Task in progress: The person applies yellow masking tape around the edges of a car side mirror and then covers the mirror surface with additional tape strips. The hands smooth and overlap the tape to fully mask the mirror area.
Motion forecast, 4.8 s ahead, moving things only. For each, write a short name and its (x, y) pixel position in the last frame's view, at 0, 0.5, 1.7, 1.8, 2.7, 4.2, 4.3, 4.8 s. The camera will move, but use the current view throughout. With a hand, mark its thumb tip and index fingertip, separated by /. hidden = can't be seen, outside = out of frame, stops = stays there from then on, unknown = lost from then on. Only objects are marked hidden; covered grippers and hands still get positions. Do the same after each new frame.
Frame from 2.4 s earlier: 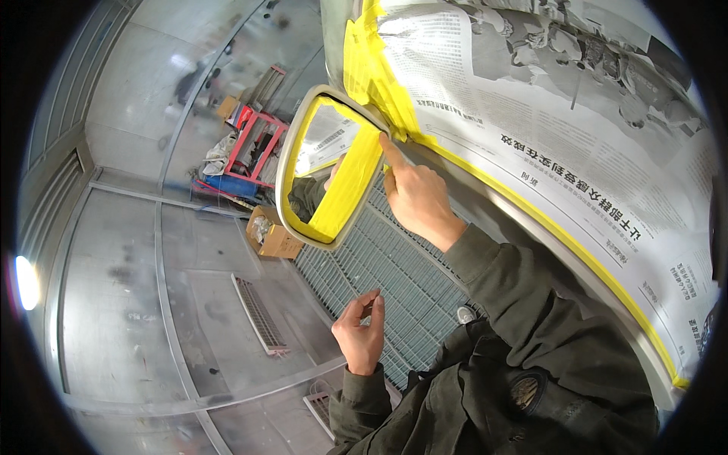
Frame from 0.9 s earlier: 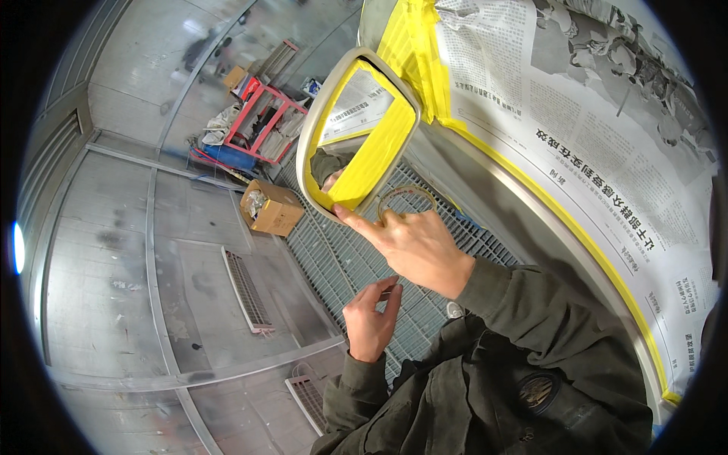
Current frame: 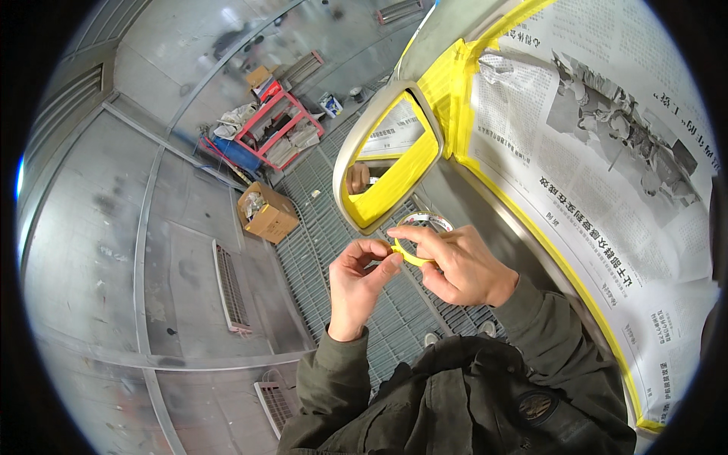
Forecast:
roll of yellow masking tape: (421, 237) (410, 193) (394, 207) (393, 212) hidden hidden hidden hidden
left hand: (397, 258)/(391, 246) (371, 231)/(341, 220) (355, 206)/(336, 198) (355, 207)/(336, 199) (424, 239)/(402, 197) (439, 203)/(428, 149) (437, 200)/(428, 149) (447, 193)/(438, 150)
right hand: (427, 264)/(394, 227) (381, 216)/(387, 210) (362, 238)/(347, 206) (362, 245)/(340, 205) (416, 159)/(416, 160) (431, 133)/(443, 137) (431, 136)/(442, 138) (428, 141)/(435, 150)

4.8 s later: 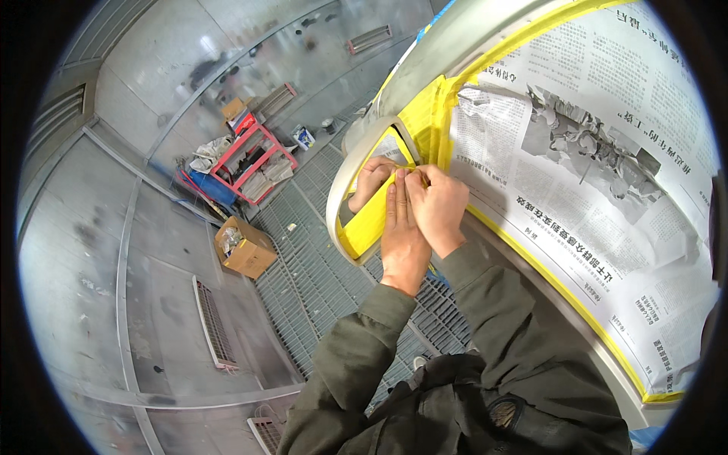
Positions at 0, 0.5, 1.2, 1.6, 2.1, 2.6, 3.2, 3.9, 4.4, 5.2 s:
roll of yellow masking tape: hidden (443, 202) (425, 261) (405, 251) (397, 254) (389, 269) hidden hidden (379, 242) hidden
left hand: (429, 219)/(419, 179) (422, 207)/(415, 171) (398, 278)/(376, 256) (376, 272)/(367, 274) (345, 279)/(343, 282) (379, 288)/(368, 271) (339, 259)/(310, 252) (341, 231)/(321, 224) (340, 232)/(321, 223) (407, 259)/(382, 218)
right hand: (410, 172)/(416, 180) (452, 190)/(444, 192) (415, 261)/(408, 218) (391, 269)/(374, 239) (369, 277)/(347, 228) (390, 279)/(378, 246) (374, 229)/(381, 227) (347, 225)/(353, 221) (363, 273)/(345, 245) (395, 172)/(405, 174)

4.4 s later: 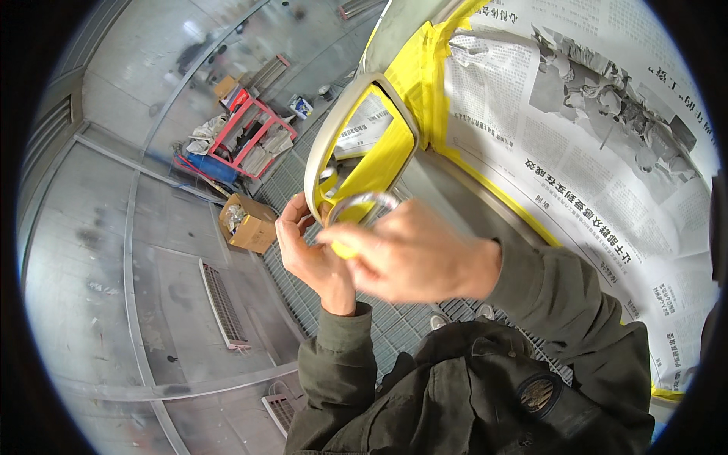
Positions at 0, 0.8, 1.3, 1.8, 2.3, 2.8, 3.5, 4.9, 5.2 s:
roll of yellow masking tape: (364, 218) hidden hidden hidden hidden (459, 167) hidden hidden (359, 215)
left hand: (326, 207)/(305, 199) (404, 231)/(372, 188) (424, 205)/(386, 155) (427, 200)/(395, 147) (422, 190)/(399, 140) (419, 170)/(411, 129) (367, 223)/(358, 222) (322, 198)/(307, 189) (319, 200)/(303, 193)
right hand: (349, 255)/(324, 225) (384, 136)/(396, 137) (416, 144)/(419, 143) (400, 120)/(415, 125) (423, 114)/(424, 114) (464, 170)/(444, 147) (390, 206)/(392, 199) (329, 189)/(343, 181) (341, 265)/(316, 235)

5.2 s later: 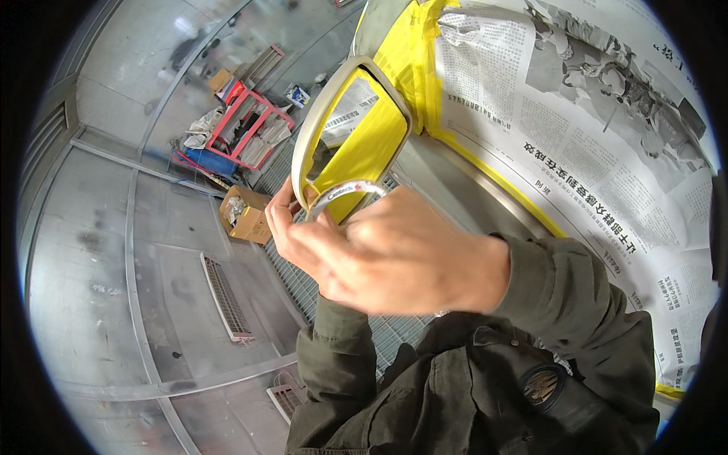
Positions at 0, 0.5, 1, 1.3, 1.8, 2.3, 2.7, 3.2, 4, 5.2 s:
roll of yellow masking tape: (347, 205) hidden hidden hidden hidden hidden hidden (440, 202) hidden hidden
left hand: (309, 189)/(294, 183) (367, 219)/(349, 193) (417, 189)/(370, 139) (423, 181)/(376, 130) (421, 183)/(378, 130) (427, 158)/(393, 105) (410, 191)/(356, 147) (420, 221)/(354, 195) (341, 220)/(332, 220) (322, 181)/(274, 175)
right hand: (330, 257)/(302, 227) (387, 112)/(391, 114) (371, 113)/(385, 111) (403, 120)/(410, 122) (394, 105)/(404, 109) (452, 131)/(441, 130) (428, 164)/(422, 161) (420, 199)/(407, 180) (359, 208)/(372, 203) (329, 169)/(332, 166)

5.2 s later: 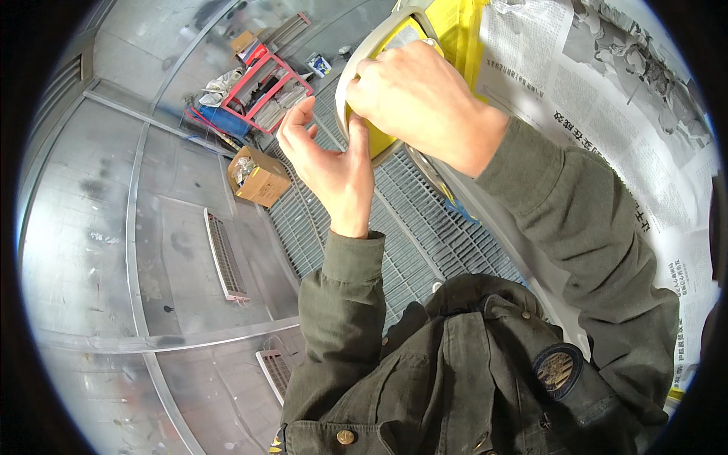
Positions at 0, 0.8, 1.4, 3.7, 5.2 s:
roll of yellow masking tape: hidden (413, 83) (421, 18) hidden hidden
left hand: (359, 116)/(312, 103) (348, 115)/(310, 88) (429, 154)/(402, 114) (455, 107)/(413, 48) (434, 93)/(414, 46)
right hand: (370, 102)/(374, 100) (396, 136)/(398, 123) (392, 56)/(398, 49) (415, 39)/(423, 40) (427, 39)/(435, 44)

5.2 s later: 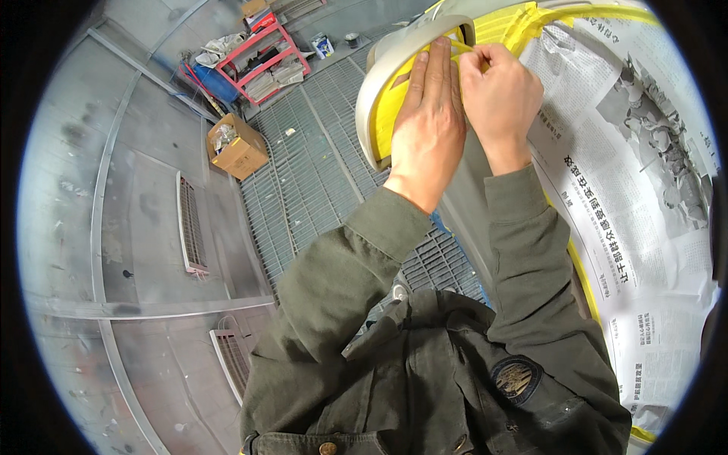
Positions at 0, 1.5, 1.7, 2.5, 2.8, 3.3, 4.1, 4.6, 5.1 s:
roll of yellow masking tape: hidden (495, 130) (488, 134) (448, 80) (432, 63) (449, 57) (478, 49) hidden hidden
left hand: (455, 106)/(450, 54) (428, 143)/(423, 76) (428, 163)/(417, 96) (394, 148)/(383, 150) (382, 134)/(344, 107) (390, 109)/(339, 69) (377, 102)/(351, 71) (448, 173)/(426, 104) (454, 157)/(418, 87)
right hand: (465, 52)/(470, 58) (512, 123)/(495, 99) (496, 132)/(484, 97) (425, 137)/(429, 131) (417, 89)/(429, 88) (406, 89)/(408, 85) (449, 70)/(460, 64) (435, 54)/(454, 61) (434, 59)/(450, 67)

